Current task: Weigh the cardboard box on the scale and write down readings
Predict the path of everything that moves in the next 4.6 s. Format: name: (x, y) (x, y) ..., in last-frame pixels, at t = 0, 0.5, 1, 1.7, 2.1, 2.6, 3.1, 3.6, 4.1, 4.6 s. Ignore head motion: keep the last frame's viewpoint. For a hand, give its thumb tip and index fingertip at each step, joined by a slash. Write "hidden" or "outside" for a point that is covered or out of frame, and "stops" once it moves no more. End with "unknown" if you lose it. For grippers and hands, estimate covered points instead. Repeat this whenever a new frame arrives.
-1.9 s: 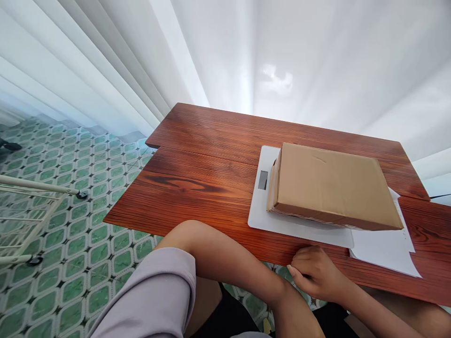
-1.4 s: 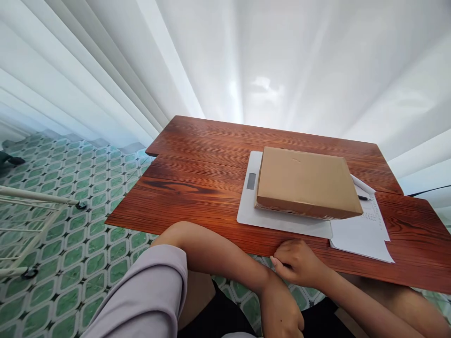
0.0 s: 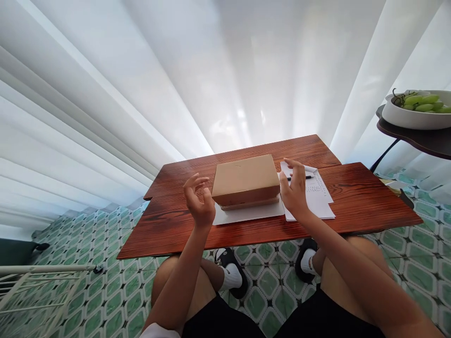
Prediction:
brown cardboard box: (246, 181) (247, 181) (246, 182) (216, 178) (187, 181) (167, 192) (167, 196) (171, 197) (171, 199) (172, 201)
left hand: (206, 188)/(200, 175) (217, 183)/(215, 175) (218, 183)/(216, 174) (185, 180)/(183, 169) (154, 183)/(155, 173) (134, 191)/(135, 183) (138, 193)/(138, 187) (144, 194)/(142, 188) (151, 202)/(146, 194) (153, 206)/(143, 194)
right hand: (283, 173)/(283, 161) (278, 175)/(275, 168) (275, 176)/(271, 168) (243, 176)/(245, 165) (214, 176)/(218, 165) (190, 183)/(195, 174) (191, 188)/(198, 182) (191, 190)/(200, 182) (188, 195)/(199, 185) (185, 197)/(195, 185)

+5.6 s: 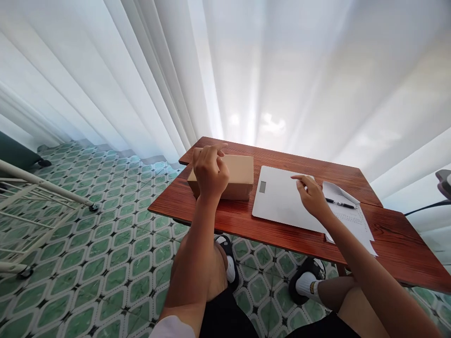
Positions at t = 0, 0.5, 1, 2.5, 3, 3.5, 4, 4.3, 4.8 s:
black pen: (340, 204) (340, 204) (340, 204) (355, 192) (388, 212) (386, 217) (383, 218) (399, 218) (395, 220)
left hand: (217, 160)/(228, 147) (255, 172)/(265, 165) (288, 200)/(301, 196) (366, 269)/(365, 268) (364, 268)/(365, 266) stops
right hand: (298, 181)/(290, 178) (332, 201)/(325, 196) (341, 205)/(337, 198) (351, 201)/(350, 201) (364, 203)/(363, 204) (349, 208)/(354, 218) (345, 210)/(352, 219) (363, 203)/(365, 215) (355, 205)/(360, 216)

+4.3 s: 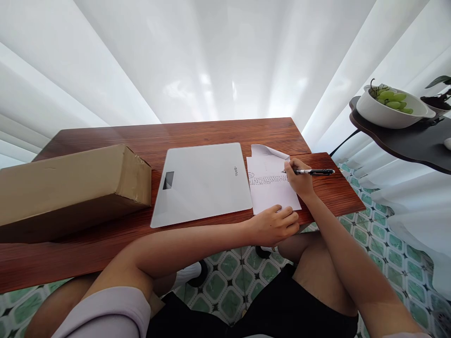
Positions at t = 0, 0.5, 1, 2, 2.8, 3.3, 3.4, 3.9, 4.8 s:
black pen: (310, 172) (307, 175) (296, 174) (295, 174) (294, 174) (294, 175) (294, 174) (293, 174) (275, 166)
right hand: (285, 162)/(290, 173) (277, 166)/(285, 176) (272, 172)/(281, 182) (272, 173)/(281, 182) (273, 173)/(282, 182) (273, 173)/(282, 182) (273, 173)/(282, 182) (273, 174)/(283, 182) (287, 168)/(286, 161)

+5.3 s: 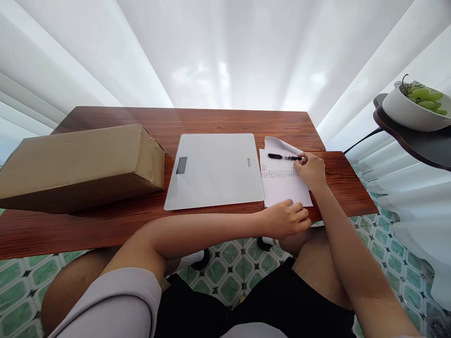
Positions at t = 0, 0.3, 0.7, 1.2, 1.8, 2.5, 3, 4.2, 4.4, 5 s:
brown cardboard box: (85, 168) (85, 168) (85, 168) (85, 168) (85, 168) (85, 168) (85, 168) (92, 171) (94, 171) (89, 171)
left hand: (300, 224)/(303, 222) (299, 224)/(302, 222) (303, 226)/(304, 222) (273, 214)/(279, 204) (115, 181)/(124, 163) outside outside (1, 190)/(6, 178) (2, 190)/(7, 178) outside
right hand: (298, 163)/(297, 158) (300, 157)/(298, 152) (294, 150)/(289, 153) (283, 152)/(280, 154) (279, 154)/(277, 155) (282, 159)/(275, 162) (218, 157)/(214, 159) (121, 165)/(139, 149) (124, 165)/(143, 148) (118, 166)/(133, 148)

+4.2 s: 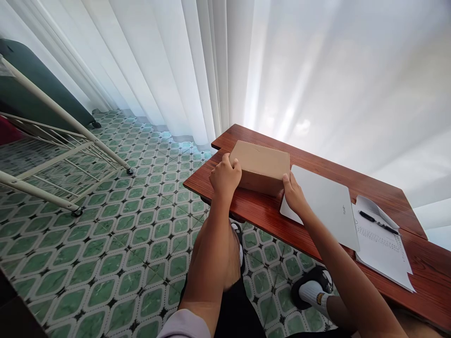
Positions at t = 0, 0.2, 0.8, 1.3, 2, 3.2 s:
brown cardboard box: (259, 167) (259, 168) (259, 167) (261, 162) (281, 159) (350, 175)
left hand: (234, 161)/(229, 155) (234, 161)/(229, 155) (235, 161)/(229, 154) (237, 158)/(230, 148) (253, 157)/(245, 146) (310, 177)/(309, 162)
right hand: (285, 173)/(283, 166) (285, 173)/(284, 166) (285, 174)/(283, 164) (289, 175)/(286, 164) (313, 177)/(310, 163) (396, 206)/(386, 185)

